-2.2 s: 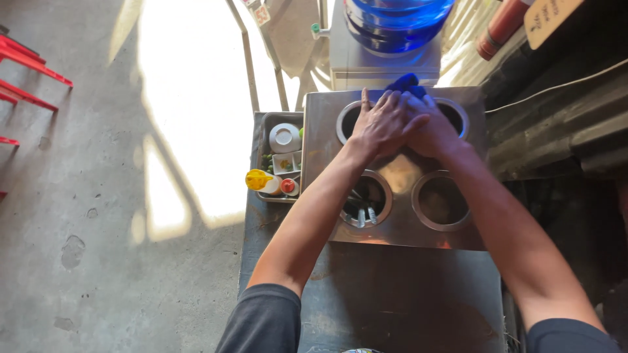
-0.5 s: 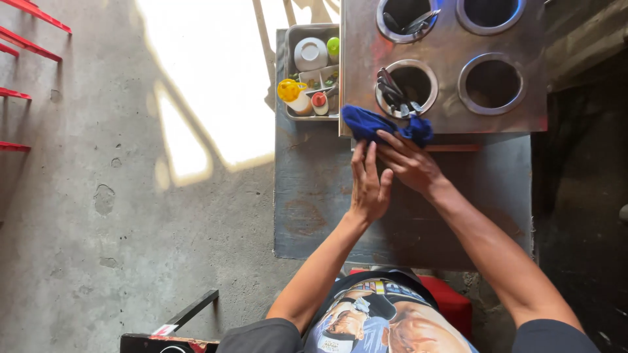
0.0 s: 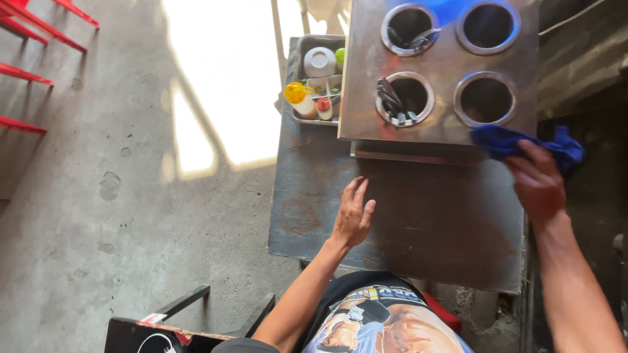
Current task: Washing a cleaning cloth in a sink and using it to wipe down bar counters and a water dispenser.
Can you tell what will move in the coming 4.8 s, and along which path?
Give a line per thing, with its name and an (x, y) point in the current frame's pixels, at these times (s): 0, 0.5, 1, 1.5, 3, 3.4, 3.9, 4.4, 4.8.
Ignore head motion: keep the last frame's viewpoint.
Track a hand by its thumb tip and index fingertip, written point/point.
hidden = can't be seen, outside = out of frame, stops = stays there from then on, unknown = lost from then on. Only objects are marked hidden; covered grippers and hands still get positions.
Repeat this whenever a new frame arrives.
blue cleaning cloth: (525, 146) (302, 223) (167, 263) (133, 172) outside outside outside outside outside
left hand: (372, 202)/(366, 180) (255, 230)/(252, 212) (155, 257)/(152, 251) (114, 173)/(110, 154) outside outside outside outside outside
right hand: (507, 172)/(497, 167) (318, 213)/(313, 202) (173, 250)/(176, 246) (149, 170)/(147, 156) outside outside outside outside outside

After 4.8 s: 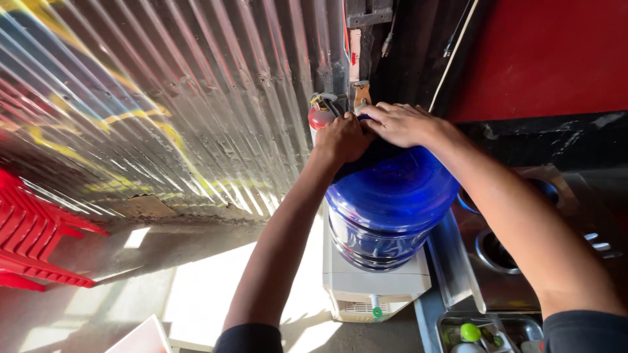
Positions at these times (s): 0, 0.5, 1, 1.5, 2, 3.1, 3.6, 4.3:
blue cleaning cloth: (371, 152) (387, 143) (388, 160) (360, 223) (387, 203) (328, 154) (357, 230) (328, 241)
left hand: (371, 131)/(352, 124) (429, 183)/(410, 137) (395, 223)/(382, 177) (378, 253)/(342, 225) (410, 235)/(403, 207) (337, 170)/(327, 151) (380, 250)/(353, 228) (343, 273)/(331, 245)
right hand: (368, 123)/(362, 113) (426, 179)/(424, 144) (379, 216)/(389, 175) (362, 266)/(349, 240) (407, 245)/(429, 220) unknown

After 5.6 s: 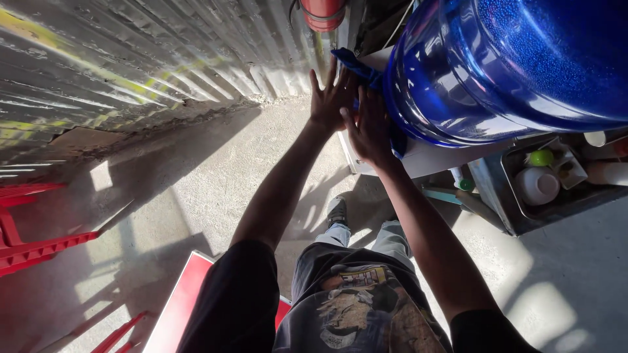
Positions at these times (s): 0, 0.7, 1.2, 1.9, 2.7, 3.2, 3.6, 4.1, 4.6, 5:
blue cleaning cloth: (368, 83) (380, 151) (354, 75) (380, 140) (418, 165) (436, 168) (466, 171) hidden hidden hidden
left hand: (363, 106)/(357, 68) (380, 142)/(376, 138) (358, 70)/(352, 68) (379, 141)/(376, 136) (403, 163)/(392, 153) (424, 186)/(416, 160) (470, 187)/(474, 155) (504, 180)/(511, 158) (476, 183)/(478, 167) (442, 208)/(443, 195)
right hand: (344, 114)/(363, 88) (381, 179)/(385, 151) (355, 111)/(360, 102) (381, 172)/(389, 152) (439, 182)/(428, 175) (437, 178)/(455, 142) (462, 145)/(474, 125) (456, 91)/(460, 71) (416, 62)/(419, 45) (457, 74)/(465, 53)

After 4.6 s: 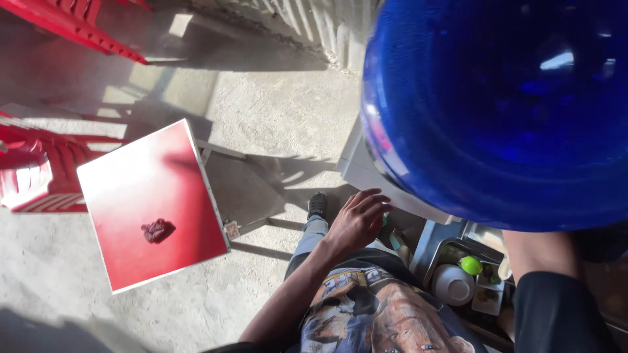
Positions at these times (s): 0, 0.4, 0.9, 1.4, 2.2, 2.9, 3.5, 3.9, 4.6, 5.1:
blue cleaning cloth: hidden hidden (444, 217) (266, 231) (275, 223) (308, 196) (342, 190) (387, 194) (325, 178) (227, 287)
left hand: (383, 218)/(393, 207) (345, 215)/(354, 206) (285, 227)/(292, 220) (265, 243)/(277, 230) (257, 208)/(272, 199) (278, 221)/(274, 171) (319, 169)/(320, 150) (367, 200)/(377, 174) (315, 186)/(316, 169) (222, 296)/(208, 292)
right hand: (434, 100)/(451, 91) (422, 116)/(448, 109) (451, 218)/(460, 216) (251, 242)/(273, 209) (285, 214)/(294, 203) (333, 192)/(338, 182) (382, 201)/(392, 195) (427, 205)/(447, 208) (330, 195)/(337, 188) (214, 278)/(212, 274)

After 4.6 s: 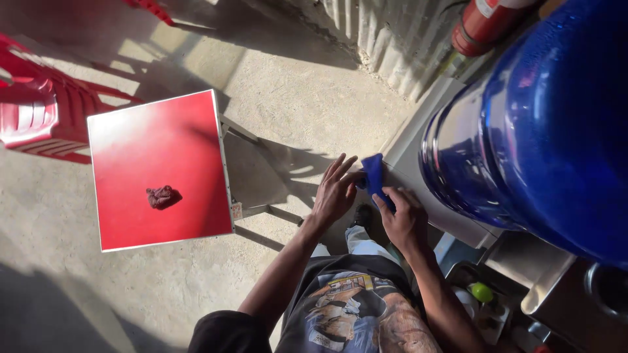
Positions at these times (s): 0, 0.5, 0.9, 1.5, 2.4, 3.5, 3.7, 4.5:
blue cleaning cloth: (375, 178) (256, 270) outside outside outside outside outside outside
left hand: (356, 185)/(363, 167) (246, 278)/(233, 272) outside outside outside outside outside outside
right hand: (377, 197)/(384, 191) (247, 259)/(243, 254) outside outside outside outside outside outside

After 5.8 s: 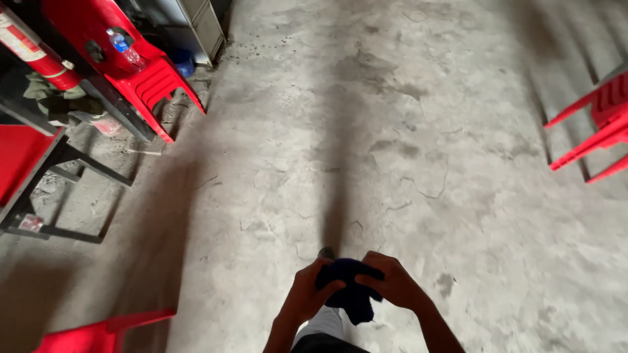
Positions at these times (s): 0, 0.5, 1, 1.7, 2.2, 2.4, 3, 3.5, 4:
blue cleaning cloth: (348, 286) (371, 101) outside outside outside outside outside outside outside
left hand: (340, 281)/(333, 263) (363, 95)/(363, 94) outside outside outside outside outside outside outside
right hand: (359, 275)/(365, 275) (376, 98)/(377, 97) outside outside outside outside outside outside outside

